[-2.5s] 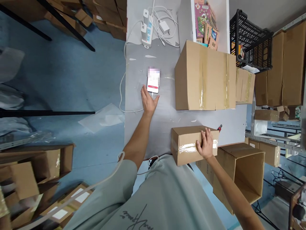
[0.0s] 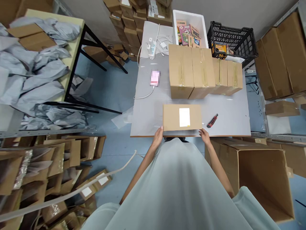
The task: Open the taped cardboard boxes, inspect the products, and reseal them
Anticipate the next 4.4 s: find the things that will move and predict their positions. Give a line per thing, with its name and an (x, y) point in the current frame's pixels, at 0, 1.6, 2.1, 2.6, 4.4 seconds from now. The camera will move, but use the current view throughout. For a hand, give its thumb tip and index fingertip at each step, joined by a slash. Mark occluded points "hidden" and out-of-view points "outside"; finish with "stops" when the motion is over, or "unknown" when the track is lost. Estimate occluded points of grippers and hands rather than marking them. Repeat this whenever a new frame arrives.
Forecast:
long taped cardboard box: (182, 118) (180, 118) (183, 112) (183, 114) (191, 113)
left hand: (163, 125)/(165, 126) (166, 130)/(165, 125) (166, 119)/(165, 117) (164, 125)/(165, 124) unknown
right hand: (200, 128)/(198, 127) (194, 129)/(194, 126) (202, 121)/(199, 118) (200, 125)/(197, 125) (210, 115)/(210, 112)

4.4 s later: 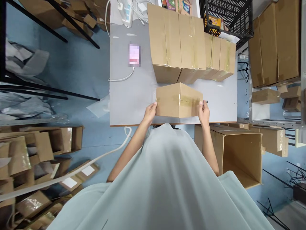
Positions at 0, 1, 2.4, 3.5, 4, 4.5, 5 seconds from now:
long taped cardboard box: (179, 100) (172, 106) (168, 105) (168, 103) (139, 105) (165, 106) (175, 104)
right hand: (199, 102)/(200, 100) (185, 108)/(182, 107) (189, 106)/(189, 102) (193, 106)/(195, 105) (125, 121)/(135, 106) (184, 112)/(184, 108) (216, 81)/(220, 82)

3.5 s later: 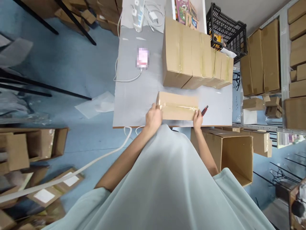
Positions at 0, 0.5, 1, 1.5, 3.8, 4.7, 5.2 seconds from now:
long taped cardboard box: (177, 106) (161, 107) (176, 109) (185, 108) (183, 106) stops
red and black utility knife: (205, 111) (205, 111) (205, 111) (205, 111) (206, 102) (175, 106) (173, 106)
large taped cardboard box: (177, 52) (177, 52) (177, 52) (180, 52) (189, 65) stops
large taped cardboard box: (200, 59) (200, 59) (200, 59) (202, 61) (210, 63) stops
right hand: (198, 110)/(198, 110) (142, 122)/(151, 108) (191, 115)/(190, 111) (217, 89)/(219, 90) (205, 105)/(204, 103) (175, 108)/(176, 107) (173, 109)/(174, 107)

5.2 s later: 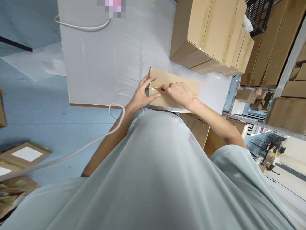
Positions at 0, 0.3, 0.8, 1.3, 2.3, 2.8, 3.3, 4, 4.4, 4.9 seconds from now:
long taped cardboard box: (173, 89) (175, 89) (182, 91) (181, 92) (193, 95) (198, 94) (198, 93) (197, 93) (198, 94) (200, 94)
red and black utility knife: (162, 89) (194, 95) (202, 97) (202, 102) (217, 93) (218, 94) (192, 104) (190, 101) (193, 109) (206, 112)
left hand: (162, 96)/(155, 78) (163, 92)/(154, 77) (160, 84)/(157, 82) (158, 85)/(154, 81) (169, 82)/(164, 78) (188, 87)/(188, 79) (188, 87)/(188, 79) (192, 85)/(188, 81) (193, 87)/(189, 81) (194, 86)/(187, 78)
right hand: (161, 93)/(163, 89) (187, 95)/(187, 94) (200, 100)/(199, 99) (203, 102)/(198, 101) (211, 93)/(209, 94) (212, 96)/(214, 91) (190, 107)/(191, 98) (186, 107)/(192, 97) (193, 112)/(193, 109) (206, 114)/(204, 109)

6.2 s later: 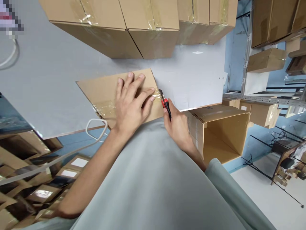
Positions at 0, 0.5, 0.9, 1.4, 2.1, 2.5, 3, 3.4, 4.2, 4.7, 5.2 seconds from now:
red and black utility knife: (165, 104) (162, 99) (162, 99) (167, 115) (164, 107) (167, 110) (168, 110) (168, 110) (171, 114) (168, 106) (165, 101)
left hand: (154, 100)/(155, 89) (154, 97)/(154, 90) (156, 100)/(155, 91) (154, 99)/(153, 93) (155, 98)/(155, 91) (155, 98)/(157, 90) (150, 103)/(160, 91) (148, 105)/(158, 90) (156, 101)/(160, 90) stops
right hand: (165, 110)/(164, 99) (164, 110)/(164, 98) (166, 112)/(164, 104) (168, 123)/(167, 110) (165, 122)/(168, 105) (169, 122)/(171, 106) (168, 122)/(170, 105) (169, 123)/(171, 105) (169, 116)/(172, 104) (167, 109)/(168, 96) (167, 109)/(167, 100)

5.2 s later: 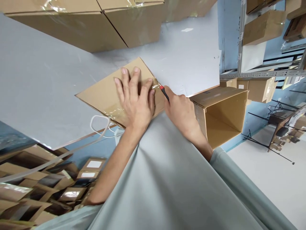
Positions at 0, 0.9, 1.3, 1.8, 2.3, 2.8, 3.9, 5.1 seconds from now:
long taped cardboard box: (122, 93) (104, 108) (115, 88) (112, 91) (110, 93) (110, 89) (124, 87) (132, 83)
red and black utility knife: (164, 91) (153, 86) (164, 76) (130, 88) (105, 100) (99, 100) (170, 76) (164, 72)
left hand: (154, 92)/(153, 81) (91, 126)/(83, 105) (64, 113)/(65, 93) (94, 108)/(87, 92) (97, 109)/(90, 92) (94, 107)/(87, 90) (94, 102)/(82, 95) (84, 86)/(79, 71)
right hand: (167, 99)/(164, 89) (145, 83)/(155, 89) (160, 83)/(165, 90) (126, 93)/(133, 89) (96, 105)/(110, 98) (99, 98)/(106, 97) (169, 78)/(170, 79) (158, 74)/(160, 69)

